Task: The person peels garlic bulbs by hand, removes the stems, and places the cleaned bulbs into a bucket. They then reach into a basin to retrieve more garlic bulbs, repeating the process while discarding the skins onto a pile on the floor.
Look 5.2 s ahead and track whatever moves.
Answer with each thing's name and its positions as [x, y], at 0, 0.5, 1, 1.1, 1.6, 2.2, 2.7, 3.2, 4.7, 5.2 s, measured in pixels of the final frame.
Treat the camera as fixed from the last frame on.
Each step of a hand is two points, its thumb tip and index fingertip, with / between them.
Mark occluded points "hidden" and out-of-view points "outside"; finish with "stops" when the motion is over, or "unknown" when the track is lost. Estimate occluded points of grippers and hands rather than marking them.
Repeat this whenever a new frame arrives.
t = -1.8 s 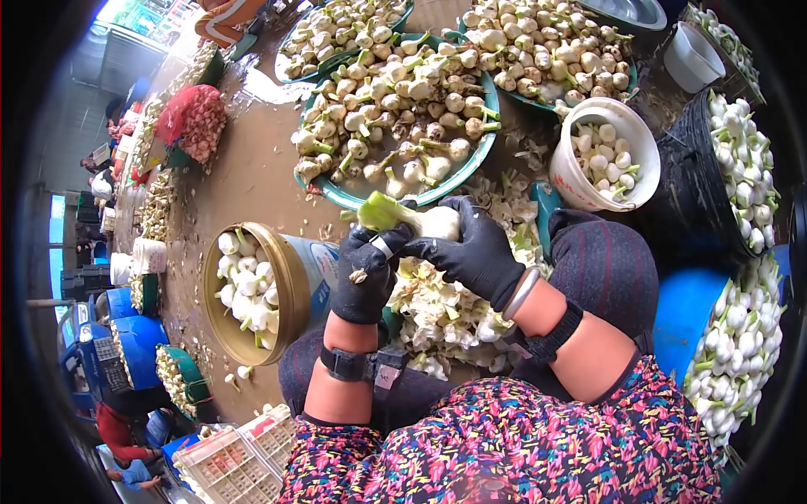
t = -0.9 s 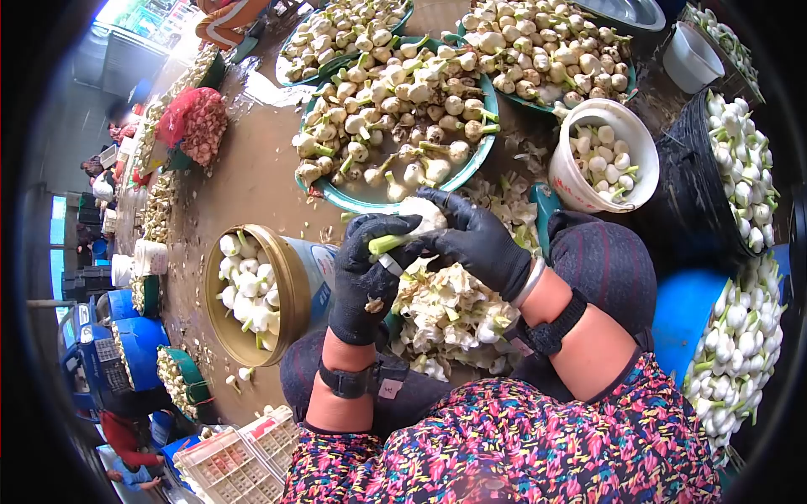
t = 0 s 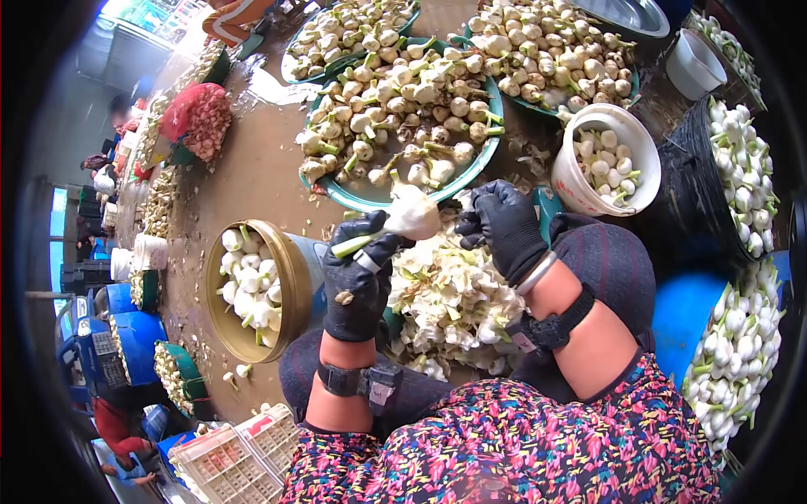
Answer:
garlic bulb with green stem: [411, 217] [435, 236] [323, 229] [244, 239] hidden hidden hidden hidden hidden hidden
garlic bulb with green stem: hidden hidden hidden hidden hidden [422, 182] [419, 231] [418, 239] [405, 226] hidden
left hand: [399, 246]/[385, 228] [421, 252]/[414, 238] [294, 249]/[299, 237] [236, 262]/[235, 252] [398, 195]/[408, 184] [402, 186]/[409, 177] [378, 241]/[393, 222] [386, 245]/[393, 222] [362, 208]/[397, 206] [227, 265]/[224, 260]
right hand: [471, 192]/[467, 196] [453, 213]/[463, 211] [444, 303]/[446, 300] [437, 306]/[445, 300] [447, 259]/[422, 236] [411, 236]/[435, 157] [413, 240]/[410, 210] [415, 248]/[408, 211] [439, 225]/[437, 220] [441, 277]/[451, 271]

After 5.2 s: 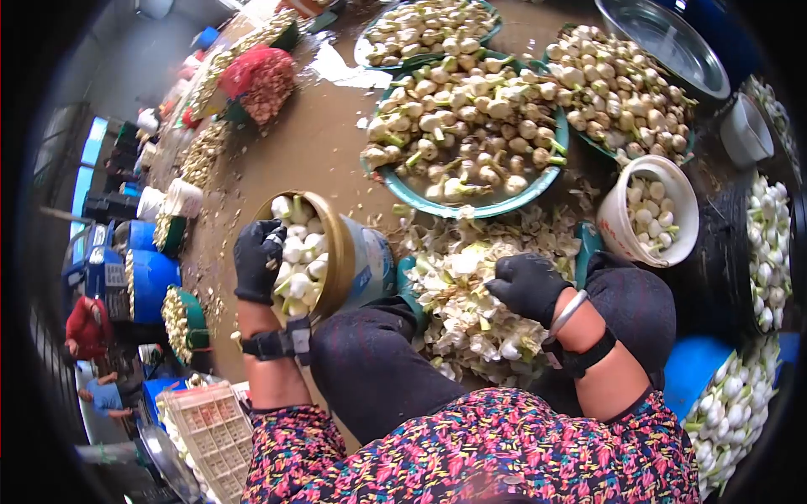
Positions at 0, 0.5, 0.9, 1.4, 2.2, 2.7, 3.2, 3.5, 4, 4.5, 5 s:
garlic bulb with green stem: hidden hidden [484, 183] [491, 240] [497, 226] [512, 229] [503, 231] [504, 237] [499, 240] [502, 242] [492, 287]
left hand: [280, 231]/[277, 226] [474, 197]/[483, 183] [460, 176]/[464, 175] [472, 245]/[473, 230] [468, 245]/[477, 240] [472, 247]/[472, 245] [460, 240]/[481, 229] [457, 255]/[467, 247] [466, 249]/[472, 236] [463, 251]/[477, 235] [469, 257]/[477, 247]
right hand: [492, 288]/[501, 284] [483, 277]/[481, 245] [481, 247]/[514, 180] [478, 268]/[495, 209] [496, 237]/[499, 197] [543, 202]/[510, 207] [498, 246]/[499, 203] [509, 244]/[502, 211] [512, 230]/[499, 217] [516, 224]/[495, 224] [490, 293]/[482, 278]

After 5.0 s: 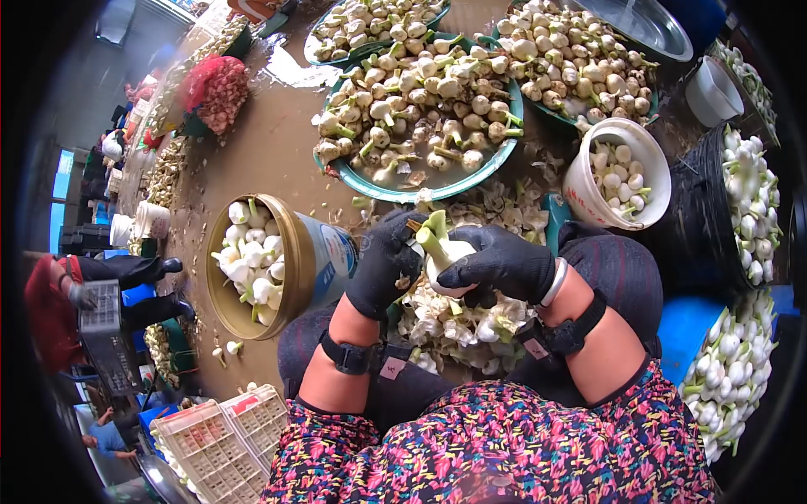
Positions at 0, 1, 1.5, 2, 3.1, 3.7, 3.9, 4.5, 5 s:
garlic bulb with green stem: [449, 266] [441, 233] [387, 198] [408, 202] [227, 260] hidden hidden hidden hidden
left hand: [422, 237]/[429, 225] [407, 239]/[412, 211] [372, 215]/[381, 214] [383, 221]/[391, 211] [237, 268]/[230, 261] [237, 225]/[222, 213] [265, 220]/[255, 204] [212, 276]/[209, 271] [251, 226]/[246, 224]
right hand: [445, 271]/[437, 257] [451, 187]/[423, 203] [485, 196]/[474, 182] [431, 266]/[448, 199] [428, 257]/[425, 242] [430, 261]/[430, 245] [424, 262]/[425, 244] [423, 269]/[423, 251] [422, 275]/[417, 258]

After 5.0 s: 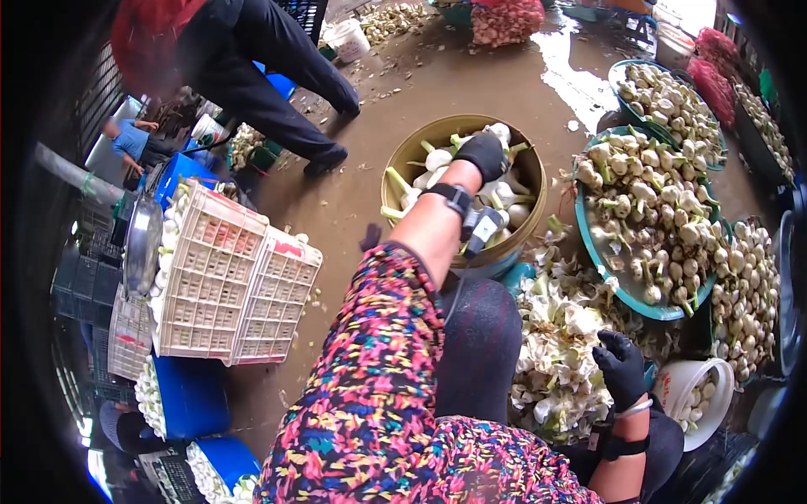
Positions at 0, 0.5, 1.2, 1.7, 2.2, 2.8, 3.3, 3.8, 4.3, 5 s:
garlic bulb with long green stem: hidden hidden hidden hidden hidden [643, 264] [694, 345] [686, 351] [679, 350] [678, 349]
left hand: [505, 161]/[498, 153] [340, 199]/[326, 187] [516, 167]/[514, 152] [475, 198]/[468, 195] [628, 249]/[633, 244] [634, 275]/[634, 270] [692, 311]/[690, 313] [674, 334]/[683, 320] [666, 335]/[675, 329] [664, 339]/[680, 329]
right hand: [597, 352]/[600, 336] [594, 357]/[597, 342] [598, 355]/[603, 342] [602, 363]/[606, 348] [622, 371]/[621, 349] [648, 366]/[661, 340] [678, 360]/[703, 325] [674, 368]/[701, 333] [691, 356]/[688, 332] [677, 364]/[694, 328]

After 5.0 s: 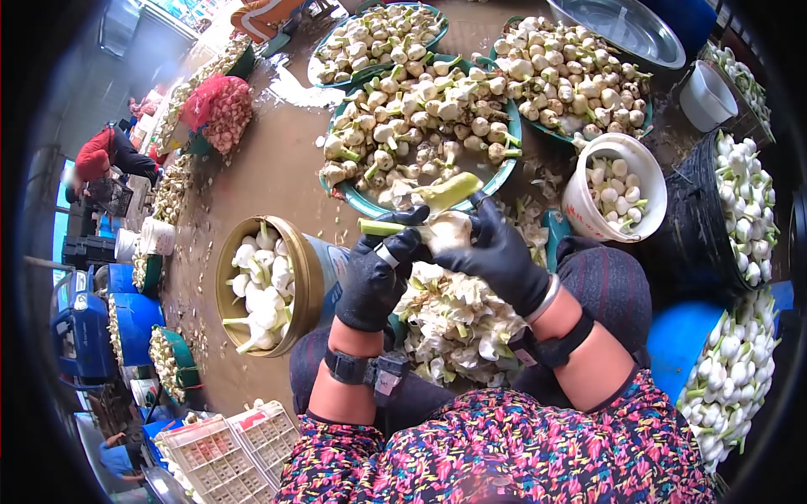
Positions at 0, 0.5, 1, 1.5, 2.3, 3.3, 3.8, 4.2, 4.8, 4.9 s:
garlic bulb with long green stem: [445, 233] [388, 219] [417, 221] [431, 224] [417, 217] hidden hidden hidden hidden hidden
garlic bulb with green stem: hidden hidden hidden hidden hidden hidden [438, 209] [430, 231] [442, 261] [442, 267]
green and tan garlic skin: [444, 193] [416, 275] hidden hidden hidden hidden hidden hidden hidden hidden
left hand: [419, 245]/[423, 221] [359, 226]/[371, 210] [365, 223]/[386, 202] [413, 231]/[409, 225] [370, 220]/[395, 210] [438, 199]/[432, 185] [406, 201]/[420, 194] [398, 235]/[412, 224] [417, 252]/[415, 227] [425, 252]/[425, 229]
right hand: [445, 251]/[454, 194] [441, 295]/[436, 289] [447, 242]/[446, 230] [448, 235]/[454, 228] [472, 247]/[477, 248] [456, 260]/[459, 246] [433, 244]/[445, 179] [434, 261]/[433, 197] [452, 230]/[420, 253] [451, 236]/[419, 258]

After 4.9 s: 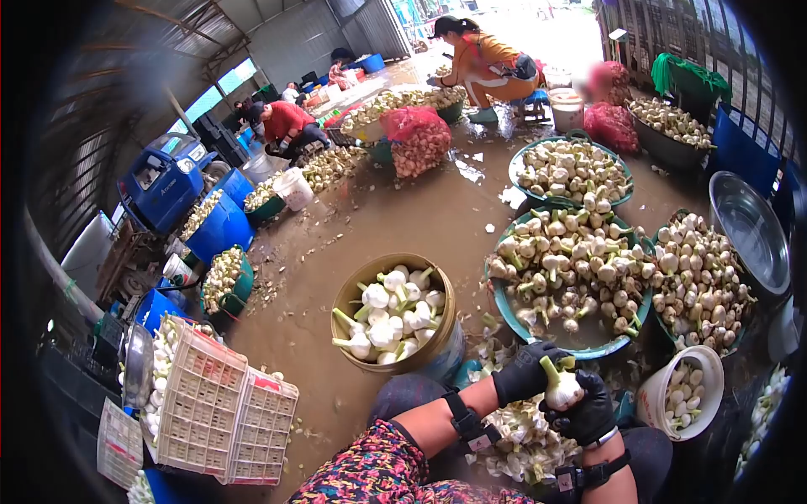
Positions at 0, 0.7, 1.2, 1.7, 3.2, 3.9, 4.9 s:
garlic bulb with green stem: [562, 389] [566, 382] [553, 331] [545, 330] hidden hidden hidden
garlic bulb with short green stem: hidden hidden hidden hidden [566, 320] [563, 368] [563, 385]
left hand: [554, 373]/[565, 358] [559, 367]/[566, 362] [542, 335]/[550, 326] [536, 344]/[533, 327] [563, 312]/[564, 312] [553, 359]/[563, 353] [560, 361]/[571, 354]
right hand: [585, 373]/[554, 376] [585, 362]/[580, 357] [540, 408]/[557, 407] [587, 370]/[584, 369] [578, 378]/[583, 369] [572, 378]/[582, 352] [597, 360]/[570, 367]

